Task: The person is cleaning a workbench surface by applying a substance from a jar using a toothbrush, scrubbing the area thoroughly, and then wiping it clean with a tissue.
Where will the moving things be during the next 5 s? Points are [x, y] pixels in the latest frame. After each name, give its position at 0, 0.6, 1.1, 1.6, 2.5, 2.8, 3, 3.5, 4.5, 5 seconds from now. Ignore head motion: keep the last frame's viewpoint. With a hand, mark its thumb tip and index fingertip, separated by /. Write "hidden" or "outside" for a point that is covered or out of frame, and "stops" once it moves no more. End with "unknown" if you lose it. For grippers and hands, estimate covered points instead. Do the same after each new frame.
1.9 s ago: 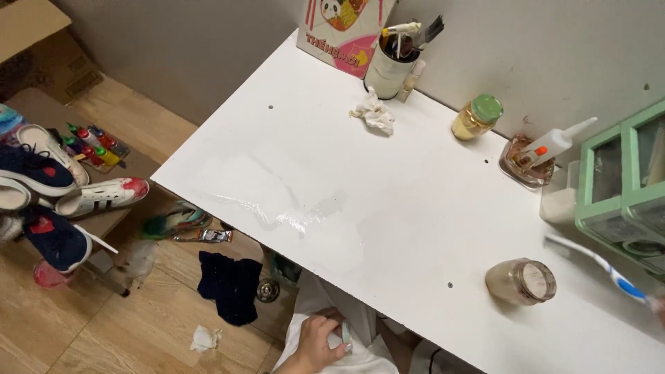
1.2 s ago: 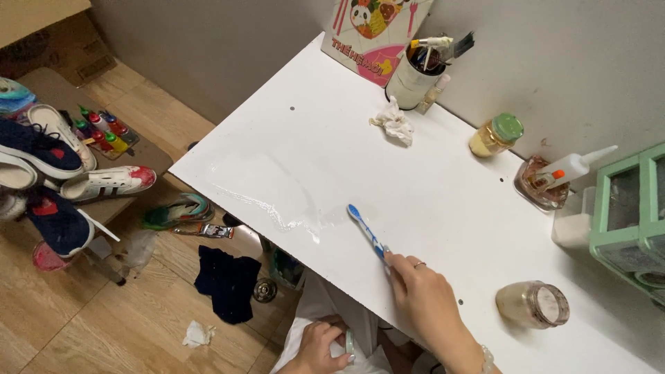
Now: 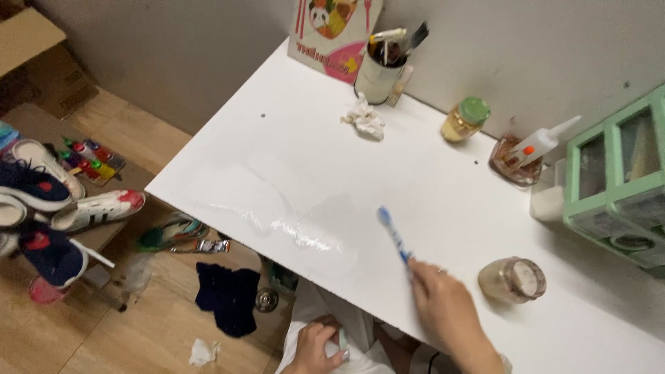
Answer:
blue and white toothbrush: [400, 245] [415, 237] [438, 251] [443, 249] [425, 211] [427, 217] [432, 211] [394, 187] [415, 271] [572, 314]
left hand: [347, 348]/[331, 343] [339, 345]/[334, 327] [340, 342]/[334, 326] [336, 337]/[334, 326] [340, 344]/[336, 325] [343, 349]/[337, 334] [343, 350]/[339, 328] [343, 351]/[339, 330] [343, 348]/[336, 336] [341, 346]/[328, 339]
right hand: [407, 287]/[402, 271] [425, 275]/[422, 258] [439, 289]/[439, 276] [447, 290]/[446, 271] [437, 239]/[431, 237] [433, 243]/[434, 244] [440, 236]/[441, 239] [402, 207]/[404, 209] [448, 311]/[440, 287] [607, 343]/[604, 330]

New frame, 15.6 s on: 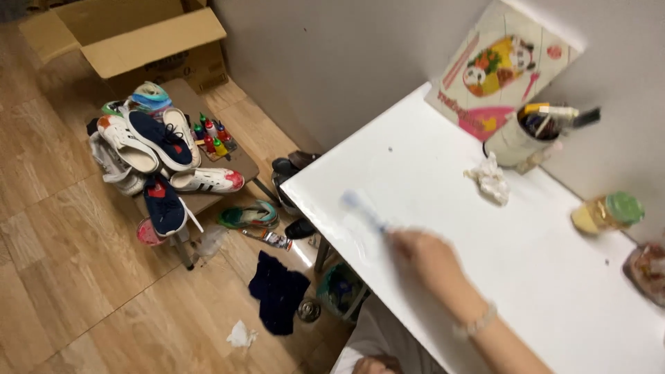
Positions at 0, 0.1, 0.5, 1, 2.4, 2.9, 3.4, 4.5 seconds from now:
blue and white toothbrush: [376, 222] [380, 224] [355, 268] outside outside outside outside outside
round metal jar lid: hidden hidden hidden outside hidden hidden [355, 372] outside
right hand: [403, 251]/[386, 241] [399, 247]/[387, 240] [369, 289]/[365, 282] outside outside outside outside outside

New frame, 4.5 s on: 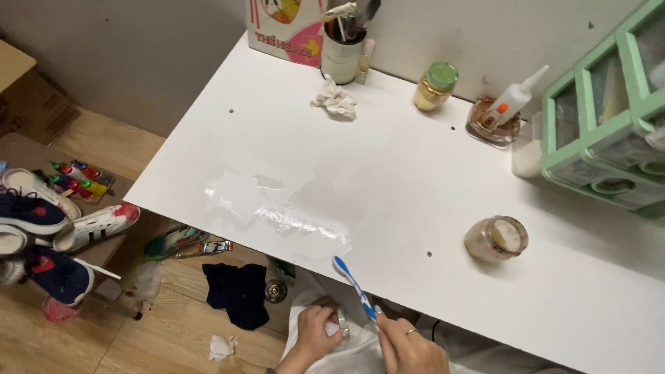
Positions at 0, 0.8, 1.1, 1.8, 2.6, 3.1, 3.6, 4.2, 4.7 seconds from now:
blue and white toothbrush: [362, 294] [400, 308] [394, 299] [397, 301] [332, 279] [344, 272] [330, 257] [315, 215] [356, 180]
right hand: [384, 329]/[381, 316] [420, 342]/[410, 339] [410, 340]/[405, 327] [423, 337]/[414, 323] [366, 302]/[355, 292] [376, 290]/[372, 280] [358, 275]/[358, 264] [333, 244]/[334, 239] [371, 207]/[371, 204]

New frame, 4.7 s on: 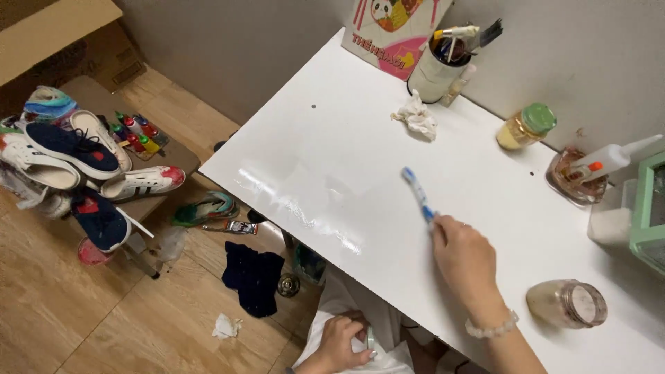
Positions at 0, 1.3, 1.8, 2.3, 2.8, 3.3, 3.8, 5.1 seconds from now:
blue and white toothbrush: [423, 202] [455, 308] outside outside outside outside outside outside
glass jar of brownish liquid: [566, 303] [566, 303] [566, 303] [559, 294] [556, 291] [541, 281] [486, 146] [527, 147]
round metal jar lid: [369, 341] [348, 329] [531, 332] [561, 286] [554, 281] [540, 274] [487, 133] [534, 132]
left hand: [373, 352]/[359, 342] [356, 339]/[351, 306] [513, 351]/[537, 304] [556, 311]/[554, 270] [538, 301]/[578, 276] [523, 296]/[572, 267] [484, 167]/[503, 117] [520, 161]/[556, 116]
right hand: [434, 233]/[432, 229] [483, 341]/[478, 326] outside outside outside outside outside outside

